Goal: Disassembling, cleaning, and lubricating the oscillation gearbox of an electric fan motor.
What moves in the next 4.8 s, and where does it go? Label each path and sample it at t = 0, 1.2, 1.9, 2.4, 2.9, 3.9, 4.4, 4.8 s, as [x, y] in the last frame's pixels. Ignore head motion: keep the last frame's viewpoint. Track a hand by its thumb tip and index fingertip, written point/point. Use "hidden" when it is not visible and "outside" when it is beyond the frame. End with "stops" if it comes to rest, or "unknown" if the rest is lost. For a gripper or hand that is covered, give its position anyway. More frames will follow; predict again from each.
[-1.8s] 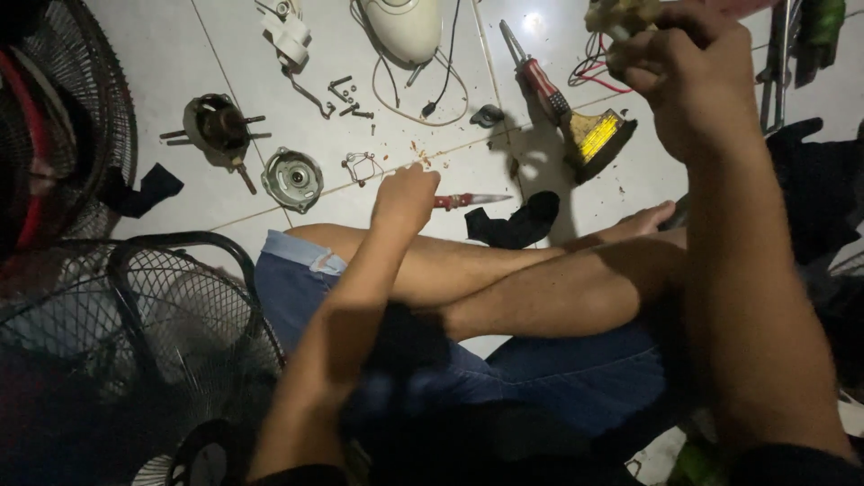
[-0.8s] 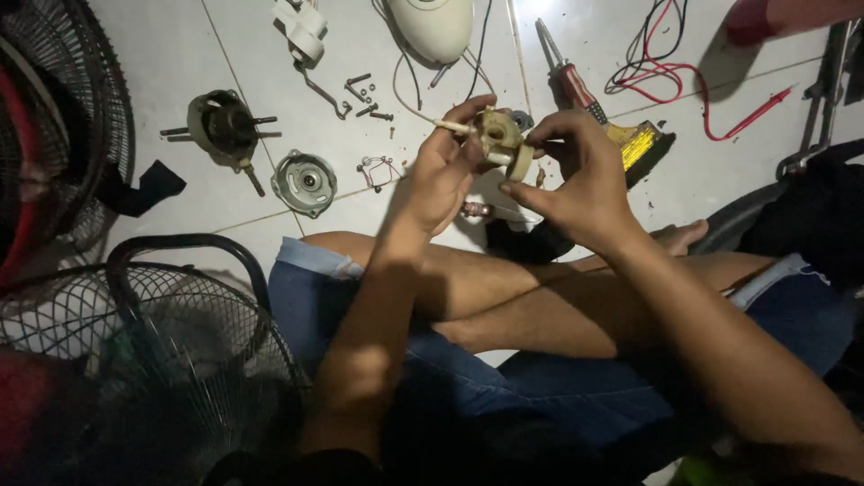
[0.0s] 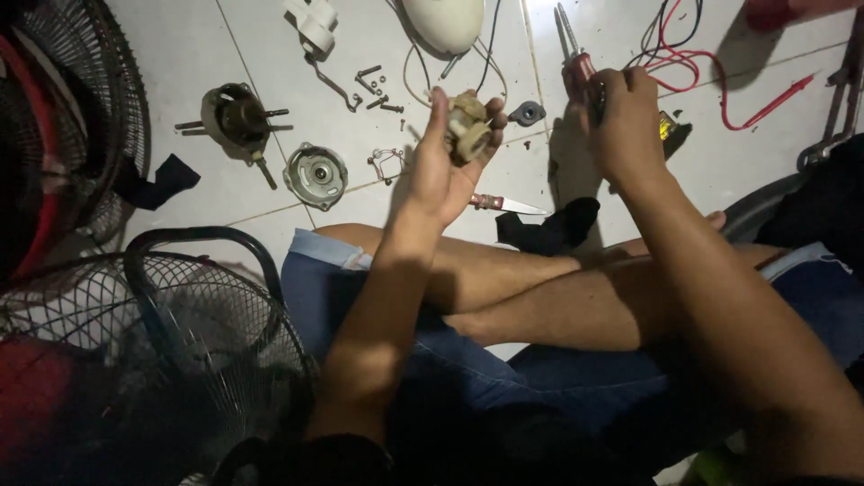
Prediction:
beige plastic gearbox housing: [467, 127] [507, 122] [506, 126] [511, 133] [509, 138] [517, 123] [518, 139] [510, 140]
small plastic gear shaft: hidden [511, 124] [553, 107] [551, 94] [537, 97] [537, 87] stops
red-handled screwdriver: [579, 65] [591, 56] [615, 60] stops
left hand: [432, 94]/[479, 97] [523, 160]/[506, 88] [526, 158]/[513, 90] [520, 172]/[504, 103] [534, 168]/[517, 117] [508, 153]/[499, 90] [486, 128]/[522, 119] [474, 122]/[527, 125]
right hand: [584, 112]/[598, 79] [581, 92]/[601, 58] [581, 109]/[583, 93] [576, 110]/[574, 99] [562, 114]/[564, 102] [534, 166]/[547, 103] [522, 167]/[544, 116] [521, 171]/[541, 109]

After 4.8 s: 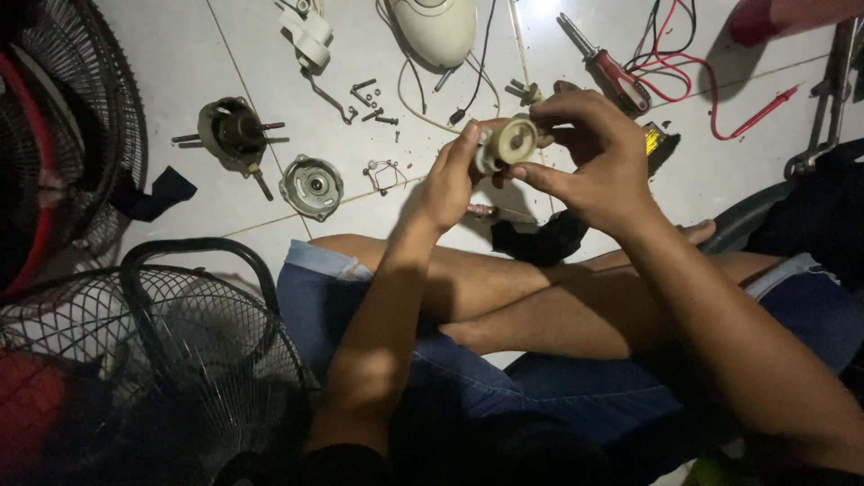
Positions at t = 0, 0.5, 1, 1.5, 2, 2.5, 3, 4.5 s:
beige plastic gearbox housing: [504, 144] [505, 153] [519, 140] [516, 142] [504, 114] [483, 121] [470, 140] [473, 180]
yellow paintbrush: [652, 140] [652, 140] [652, 140] [652, 140] [617, 133] [600, 129] [623, 135] [585, 123]
left hand: [467, 127]/[520, 129] [471, 124]/[516, 123] [500, 159]/[516, 125] [511, 187]/[513, 118] [474, 121]/[494, 105] [480, 136]/[468, 110] [448, 117]/[473, 130] [455, 142]/[485, 176]
right hand: [515, 175]/[533, 114] [515, 154]/[524, 104] [556, 136]/[538, 100] [565, 147]/[548, 84] [576, 112]/[568, 81] [608, 138]/[646, 102] [621, 146]/[645, 105] [574, 133]/[604, 113]

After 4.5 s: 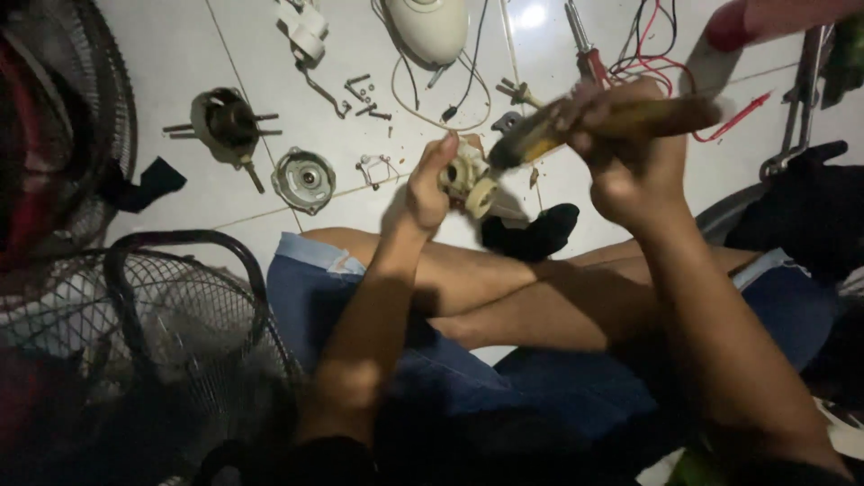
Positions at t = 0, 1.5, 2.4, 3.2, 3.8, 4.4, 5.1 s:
beige plastic gearbox housing: [467, 180] [472, 128] [461, 116] [480, 139] [515, 164] [525, 207] [494, 148]
yellow paintbrush: [581, 126] [559, 139] [611, 123] [546, 147] [632, 177] [665, 270] [659, 177]
left hand: [450, 141]/[478, 177] [441, 119]/[476, 112] [440, 125]/[457, 115] [462, 128]/[463, 141] [526, 192]/[511, 158] [546, 241]/[550, 171] [523, 159]/[501, 109]
right hand: [567, 136]/[597, 117] [531, 137]/[562, 136] [599, 113]/[621, 99] [560, 147]/[570, 148] [632, 144]/[635, 144] [658, 244]/[705, 231] [643, 190]/[649, 154]

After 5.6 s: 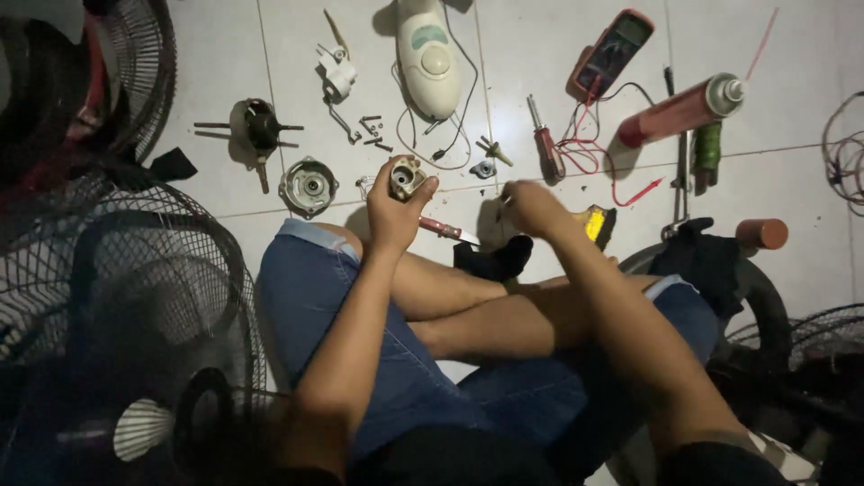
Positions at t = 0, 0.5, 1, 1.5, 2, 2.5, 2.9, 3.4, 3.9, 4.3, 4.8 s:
beige plastic gearbox housing: [406, 178] [422, 165] [395, 194] [401, 192] [403, 189] [407, 189] stops
red-handled knife: [450, 231] [461, 218] [445, 227] stops
red spray can: [682, 111] [682, 111] [686, 65] [619, 134] [505, 451] outside [435, 421] [427, 409] [429, 398] [441, 380] [452, 356]
left hand: [440, 184]/[413, 162] [458, 165]/[429, 142] [424, 203]/[395, 169] [429, 202]/[407, 170] [432, 199]/[407, 169] [441, 198]/[412, 169] [443, 200]/[413, 170] [446, 197]/[422, 174] stops
right hand: [511, 206]/[504, 199] [481, 228]/[474, 208] [693, 44]/[809, 39] [741, 111]/[739, 106] [638, 240]/[686, 190] [534, 293]/[553, 229] [455, 287]/[500, 244] [442, 282]/[474, 244] [442, 281]/[476, 241] [448, 279]/[480, 241] [449, 276]/[482, 239]

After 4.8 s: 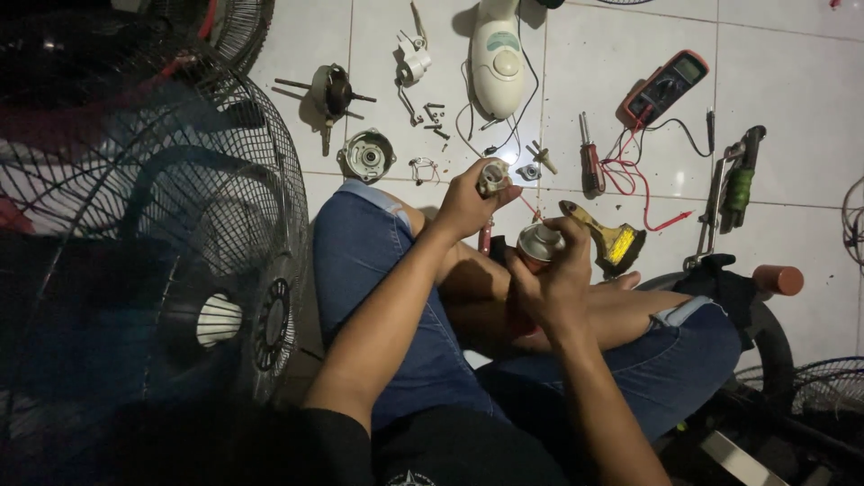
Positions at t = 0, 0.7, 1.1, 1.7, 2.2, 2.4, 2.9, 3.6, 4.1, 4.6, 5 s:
beige plastic gearbox housing: [493, 177] [498, 183] [494, 189] [524, 182] [514, 180] [511, 179] [499, 183] [503, 195] [503, 194] [510, 205] [506, 201]
red spray can: [532, 274] [711, 205] [751, 169] [750, 172] [739, 164] [731, 165] stops
black cloth rag: [499, 251] [499, 251] [499, 251] [499, 251] [499, 251] [499, 251] [542, 239] [518, 202] [512, 208] [521, 205] [511, 223]
left hand: [522, 192]/[507, 170] [520, 202]/[513, 169] [513, 210]/[506, 179] [533, 205]/[535, 167] [529, 209]/[520, 165] [534, 205]/[515, 162] [532, 192]/[516, 159] [516, 201]/[513, 180] [522, 202]/[517, 177] [524, 223]/[529, 188] [525, 216]/[519, 178]
right hand: [506, 251]/[551, 222] [721, 179]/[830, 162] [755, 150]/[828, 143] [758, 148]/[772, 151] [770, 150]/[768, 150] [659, 179]/[670, 153] [549, 249]/[558, 260] [504, 217]/[506, 202] [502, 229]/[507, 208] [532, 229]/[535, 236] [505, 232]/[499, 241]

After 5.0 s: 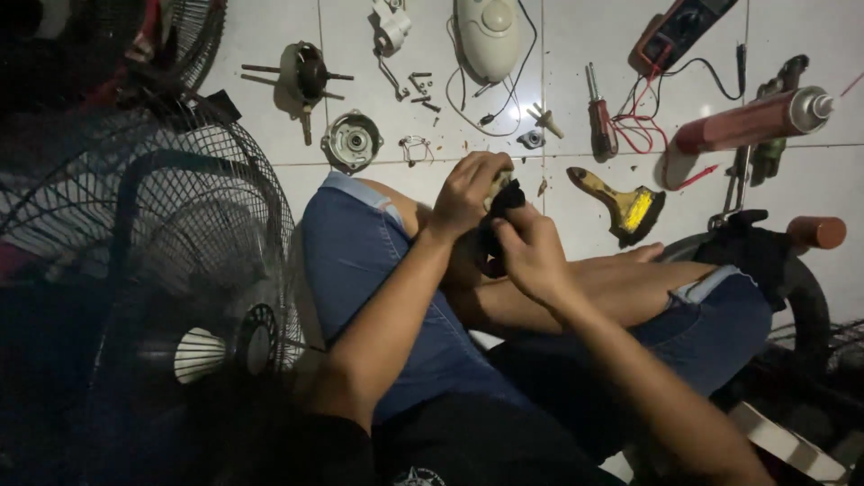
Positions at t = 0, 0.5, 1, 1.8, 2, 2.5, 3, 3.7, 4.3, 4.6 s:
beige plastic gearbox housing: [495, 189] [493, 191] [479, 185] [487, 206] [492, 209] [491, 209] [490, 209] [488, 205] [481, 216] [491, 239]
black cloth rag: [499, 223] [566, 209] [546, 214] [506, 217] [507, 209] [506, 200] [586, 211] [509, 221] [494, 240] [512, 247]
left hand: [518, 206]/[509, 160] [528, 194]/[506, 164] [503, 202]/[500, 162] [494, 191]/[500, 175] [500, 200]/[500, 182] [515, 235]/[496, 214] [511, 226]/[515, 195] [509, 213]/[505, 181] [509, 247]/[497, 209] [525, 266]/[514, 233]
right hand: [495, 229]/[491, 237] [595, 205]/[590, 213] [570, 213]/[563, 218] [539, 193]/[526, 174] [527, 213]/[515, 193] [492, 232]/[487, 211] [623, 195]/[600, 174] [486, 230]/[490, 211] [487, 244]/[478, 225] [507, 258]/[491, 247]

